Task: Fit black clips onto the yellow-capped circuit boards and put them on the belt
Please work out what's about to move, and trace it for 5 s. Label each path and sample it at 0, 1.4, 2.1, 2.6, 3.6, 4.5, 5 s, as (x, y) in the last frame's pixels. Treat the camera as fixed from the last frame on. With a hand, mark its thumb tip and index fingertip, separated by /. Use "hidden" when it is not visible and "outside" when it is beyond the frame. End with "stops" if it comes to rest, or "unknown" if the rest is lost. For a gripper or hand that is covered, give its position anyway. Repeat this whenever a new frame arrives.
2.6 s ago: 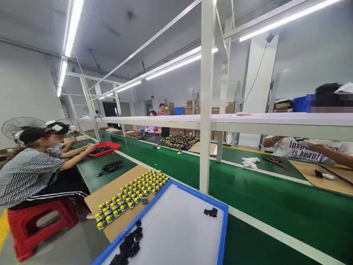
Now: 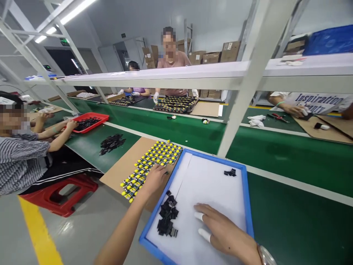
yellow-capped circuit board: hidden (174, 240) (175, 218) (199, 224) (208, 231) (212, 242) (217, 247)
black clip: hidden hidden (184, 197) (213, 222) hidden (223, 234) (224, 244)
left hand: (165, 174)/(168, 171) (178, 246)/(177, 236) (176, 221)/(177, 210) (201, 229)/(201, 209) (213, 239)/(212, 224) (216, 247)/(222, 229) (220, 254)/(229, 236)

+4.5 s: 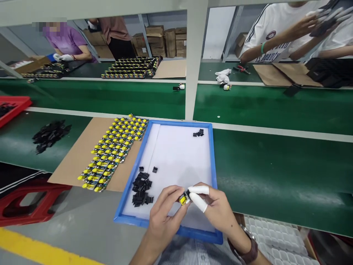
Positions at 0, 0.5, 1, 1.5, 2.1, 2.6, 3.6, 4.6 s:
yellow-capped circuit board: (184, 198) (188, 199) hidden hidden (260, 163) stops
black clip: (187, 194) (188, 201) hidden hidden hidden hidden hidden hidden
strip of yellow-capped circuit boards: (105, 179) (105, 179) (105, 179) (105, 184) (150, 170) (177, 160) (183, 169) hidden
left hand: (183, 205)/(185, 190) (186, 209)/(190, 195) (142, 184)/(139, 173) (90, 188)/(94, 187) (143, 173)/(146, 163) (177, 165)/(178, 161) (185, 173)/(187, 164) (156, 174)/(155, 157)
right hand: (192, 197)/(187, 193) (192, 210)/(189, 203) unknown

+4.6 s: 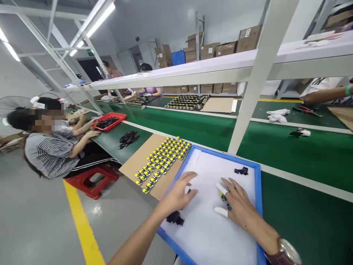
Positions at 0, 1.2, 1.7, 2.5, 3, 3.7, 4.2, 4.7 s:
strip of yellow-capped circuit boards: (154, 180) (215, 202) (218, 207) (220, 218) hidden hidden hidden hidden
yellow-capped circuit board: hidden hidden hidden hidden (208, 209) (182, 205) (203, 208) (220, 218)
black clip: hidden hidden hidden hidden hidden (193, 191) (216, 209) (229, 215)
left hand: (195, 191)/(197, 175) (210, 206)/(215, 192) (220, 212)/(220, 206) (218, 224)/(222, 203) (213, 214)/(215, 204) (182, 210)/(184, 196) (203, 214)/(204, 200) (221, 224)/(219, 208)
right hand: (219, 204)/(218, 190) (219, 204)/(218, 192) (231, 212)/(227, 200) (226, 228)/(222, 211) (238, 213)/(231, 203) (198, 192)/(194, 192) (222, 211)/(216, 203) (233, 219)/(230, 210)

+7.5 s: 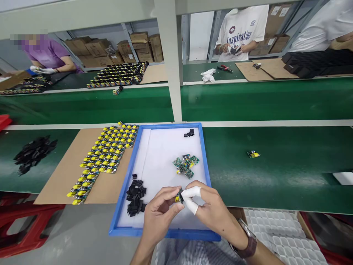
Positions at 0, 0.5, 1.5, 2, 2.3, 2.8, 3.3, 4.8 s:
yellow-capped circuit board: (179, 197) (182, 198) (185, 199) (185, 201) (188, 203) (186, 203) (245, 157) (257, 149)
black clip: (181, 194) (184, 196) (186, 195) (191, 198) (191, 198) (187, 200) hidden hidden
left hand: (184, 206)/(181, 192) (185, 205)/(184, 192) (186, 208)/(184, 194) (186, 205)/(187, 190) (185, 207)/(191, 195) (183, 206)/(188, 195) (181, 199)/(179, 185) (176, 184)/(174, 184)
right hand: (188, 198)/(180, 198) (191, 198)/(185, 198) (192, 202)/(184, 199) (194, 196)/(188, 191) (193, 215)/(187, 196) (191, 210)/(186, 201) (251, 158)/(250, 159) (180, 186)/(178, 182)

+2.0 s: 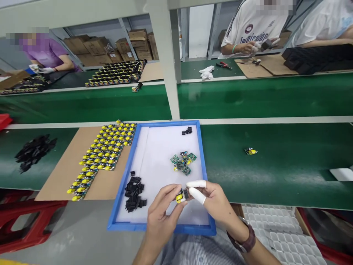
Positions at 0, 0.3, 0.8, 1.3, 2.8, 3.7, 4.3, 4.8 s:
yellow-capped circuit board: (180, 197) (183, 199) (181, 199) (242, 154) (254, 146) stops
black clip: hidden hidden hidden hidden (174, 183) (210, 184) (189, 190) (182, 189)
yellow-capped circuit board: hidden hidden hidden hidden hidden (173, 174) (182, 192) (178, 191)
left hand: (182, 201)/(182, 187) (181, 203)/(186, 191) (178, 202)/(183, 191) (177, 196)/(175, 181) (172, 181)/(170, 181) (171, 178)/(169, 168) (182, 200)/(179, 185) (180, 201)/(177, 189)
right hand: (189, 192)/(184, 187) (187, 210)/(182, 192) (186, 205)/(182, 197) (247, 155)/(246, 156) (176, 183)/(174, 179) (214, 185)/(209, 179) (193, 191)/(189, 188) (186, 192)/(182, 192)

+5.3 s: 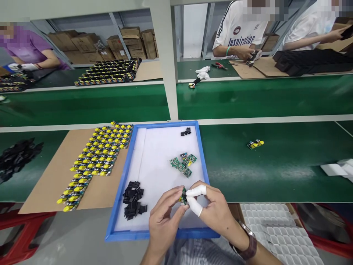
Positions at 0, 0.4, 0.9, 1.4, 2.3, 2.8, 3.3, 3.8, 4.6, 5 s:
black clip: (186, 194) (186, 195) (189, 195) (187, 195) (188, 199) (196, 195) (191, 196) (193, 201) (189, 199) (187, 198)
yellow-capped circuit board: (183, 197) (184, 199) (186, 202) (184, 200) (184, 201) (182, 200) (187, 201) (191, 206) (192, 210) (184, 205)
left hand: (185, 207)/(184, 194) (186, 207)/(185, 194) (184, 208)/(189, 194) (183, 204)/(188, 192) (187, 206)/(188, 193) (184, 207)/(183, 193) (188, 209)/(185, 198) (190, 212)/(194, 198) (190, 216)/(195, 202) (186, 211)/(185, 199)
right hand: (191, 199)/(186, 199) (188, 197)/(184, 193) (191, 208)/(186, 195) (190, 203)/(188, 196) (194, 206)/(191, 196) (198, 192)/(196, 192) (193, 202)/(191, 199) (197, 204)/(197, 199) (195, 207)/(195, 202) (190, 205)/(189, 202)

